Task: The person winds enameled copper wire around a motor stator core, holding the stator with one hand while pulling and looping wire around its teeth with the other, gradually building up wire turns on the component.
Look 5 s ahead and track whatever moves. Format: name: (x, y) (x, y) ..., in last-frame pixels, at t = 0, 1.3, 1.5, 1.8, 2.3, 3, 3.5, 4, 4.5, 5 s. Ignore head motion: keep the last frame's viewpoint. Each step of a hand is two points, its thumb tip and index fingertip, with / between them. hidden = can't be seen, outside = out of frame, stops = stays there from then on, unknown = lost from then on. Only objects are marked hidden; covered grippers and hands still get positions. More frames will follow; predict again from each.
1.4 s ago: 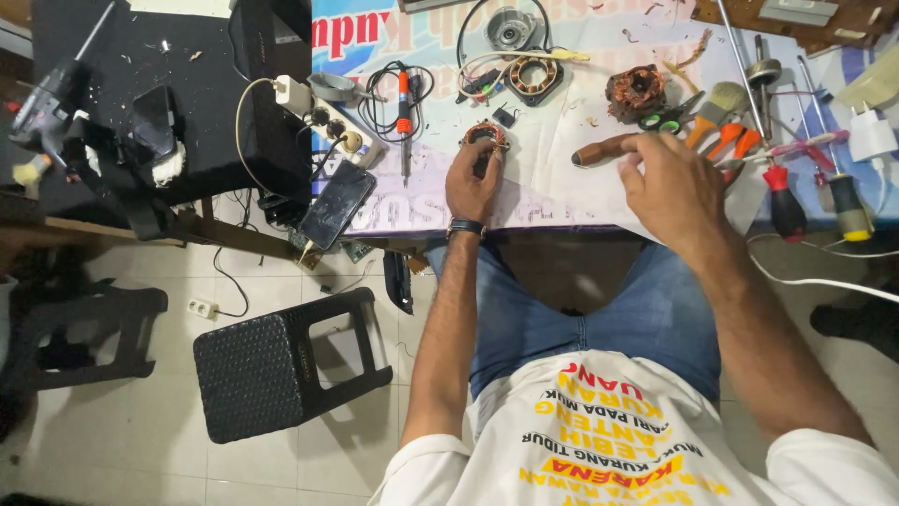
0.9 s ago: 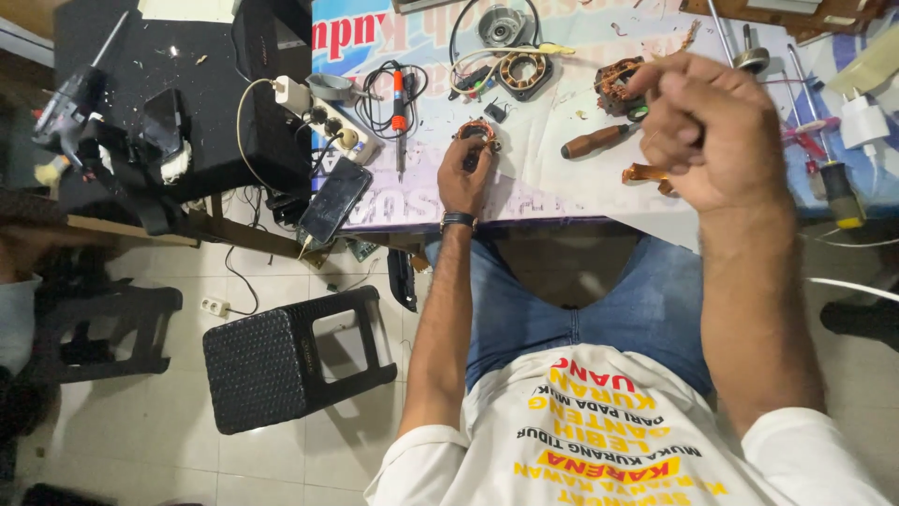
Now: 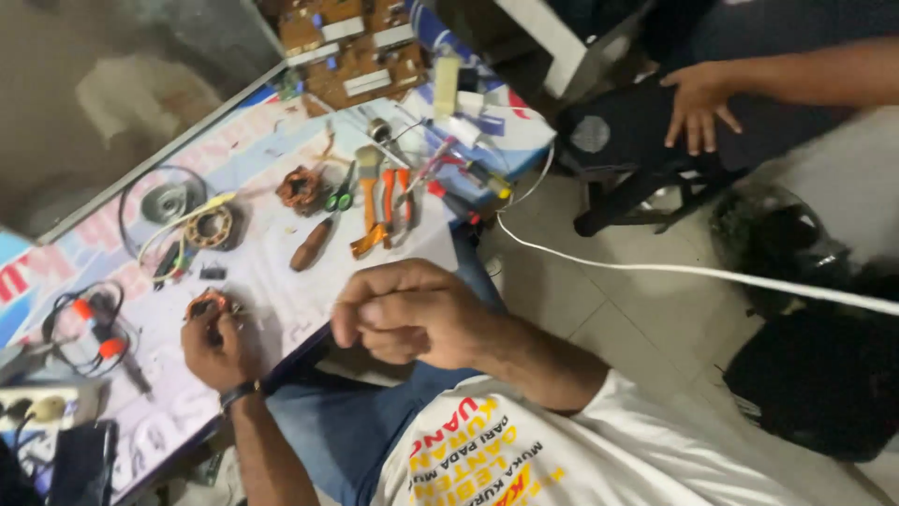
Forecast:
small copper-wound stator ring: (211, 312) (208, 319) (208, 318) (207, 314) (206, 318) (208, 315) (190, 317) stops
thin yellowish winding wire: (288, 320) (403, 333) (389, 359) (376, 368) (380, 302) (326, 382) (310, 390) (319, 393) (331, 390) (321, 392)
left hand: (224, 317)/(219, 309) (218, 326)/(216, 315) (218, 324)/(216, 314) (219, 322)/(217, 313) (217, 324)/(217, 316) (221, 320)/(219, 315) (207, 322)/(206, 316) stops
right hand: (370, 318)/(346, 340) (586, 344)/(587, 355) (578, 387)/(579, 393) (563, 407)/(553, 403) (543, 296)/(536, 277) (302, 298)/(287, 265) (243, 314)/(254, 317) (244, 320)/(257, 320) stops

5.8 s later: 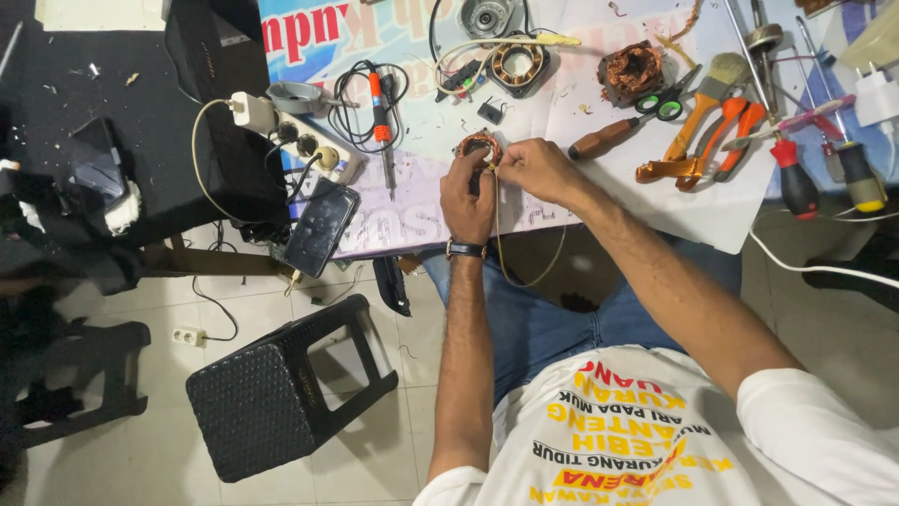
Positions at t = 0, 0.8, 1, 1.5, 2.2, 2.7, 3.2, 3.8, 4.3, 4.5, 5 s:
thin yellowish winding wire: (524, 285) (524, 281) (537, 272) (547, 257) (547, 254) (540, 150) (608, 160) (687, 264) (686, 278) (669, 296) (687, 300)
left hand: (485, 168)/(490, 153) (488, 169)/(483, 145) (487, 168)/(475, 140) (492, 164)/(466, 132) (492, 161)/(479, 139) (493, 166)/(489, 162) stops
right hand: (495, 174)/(504, 179) (503, 161)/(504, 156) (500, 160)/(501, 155) (499, 158)/(499, 151) (493, 118)/(489, 116) (582, 162)/(576, 160) (716, 125)/(700, 145) (844, 340)/(806, 345) (831, 367)/(798, 375) (815, 400)/(788, 408) (898, 447)/(872, 427)

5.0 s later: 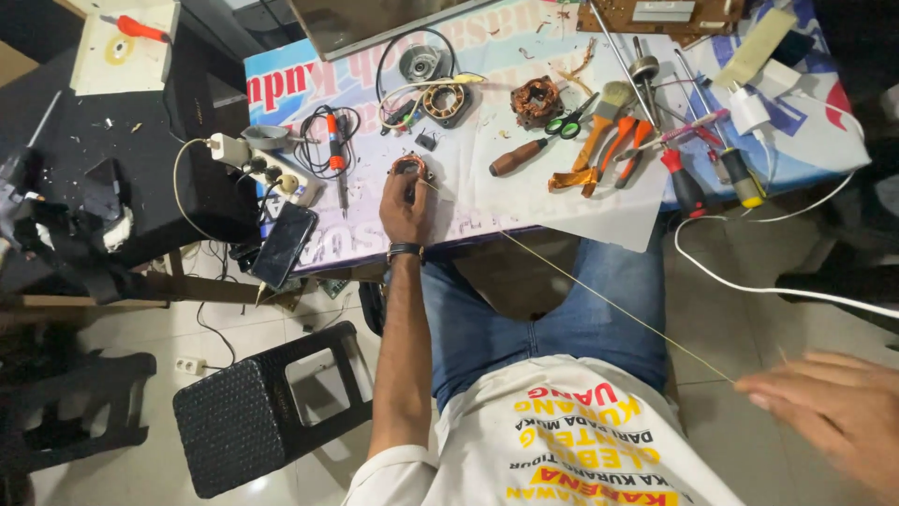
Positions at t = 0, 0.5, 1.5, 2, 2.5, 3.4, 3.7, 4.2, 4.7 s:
thin yellowish winding wire: (579, 282) (489, 286) (414, 211) (429, 210) (452, 278) (448, 287) (450, 295) (446, 284) (453, 282)
left hand: (422, 182)/(421, 178) (418, 181)/(419, 178) (409, 174)/(415, 180) (416, 180)/(414, 178) (419, 185)/(415, 175) (420, 185)/(415, 171) (420, 185)/(408, 162) (419, 184)/(403, 162) (414, 179)/(399, 161)
right hand: (755, 401)/(736, 385) (716, 476)/(676, 406) (435, 214)/(431, 213) (437, 240)/(438, 235) (429, 184)/(425, 181) (433, 184)/(434, 182) (436, 181)/(439, 180) (431, 184)/(434, 180) (430, 177)/(431, 176)

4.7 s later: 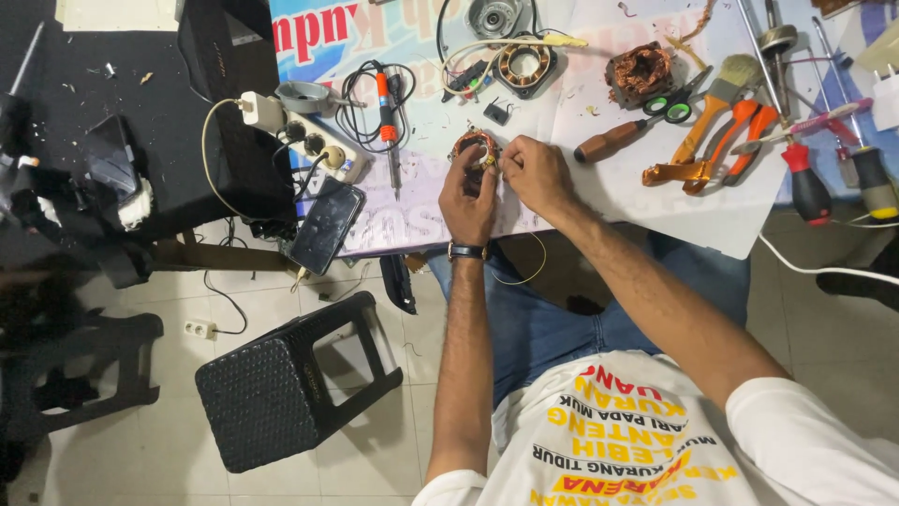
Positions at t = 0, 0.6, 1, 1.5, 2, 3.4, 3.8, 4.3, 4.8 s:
thin yellowish winding wire: (523, 281) (523, 277) (524, 273) (534, 142) (555, 185) (630, 224) (626, 242) (647, 271) (640, 251)
left hand: (493, 166)/(477, 144) (478, 167)/(463, 142) (480, 168)/(463, 141) (482, 167)/(473, 149) (487, 168)/(481, 153) (495, 173)/(490, 159) (496, 171)/(489, 162) (492, 171)/(488, 166) (487, 167)/(487, 177)
right hand: (504, 161)/(504, 159) (496, 156)/(495, 149) (483, 143)/(482, 141) (584, 114)/(589, 116) (608, 191)/(595, 208) (724, 245)/(686, 244) (710, 284)/(677, 292) (751, 344)/(725, 360) (739, 294)/(700, 306)

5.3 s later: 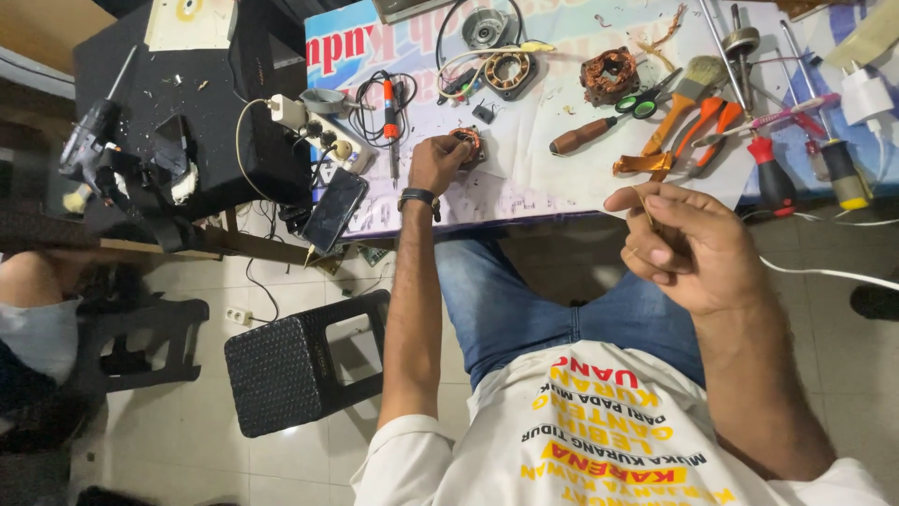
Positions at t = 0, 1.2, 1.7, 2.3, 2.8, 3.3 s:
thin yellowish winding wire: (545, 188) (548, 254) (567, 239) (591, 248) (596, 253) (537, 252)
right hand: (653, 202)/(612, 205) (623, 348)/(610, 365) (663, 333)/(653, 334) (711, 350)/(700, 338) (706, 350)/(707, 344) (652, 317)/(658, 309)

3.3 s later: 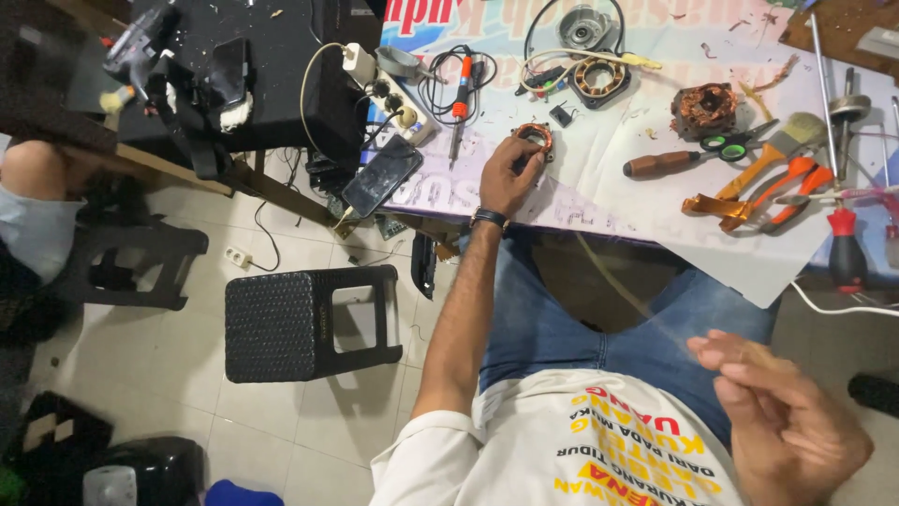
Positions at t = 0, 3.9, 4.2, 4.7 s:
thin yellowish winding wire: (611, 278) (585, 285) (567, 293) (575, 301)
right hand: (725, 374)/(734, 369) (676, 319)/(677, 308) (640, 285)/(638, 265) (643, 270)/(634, 264)

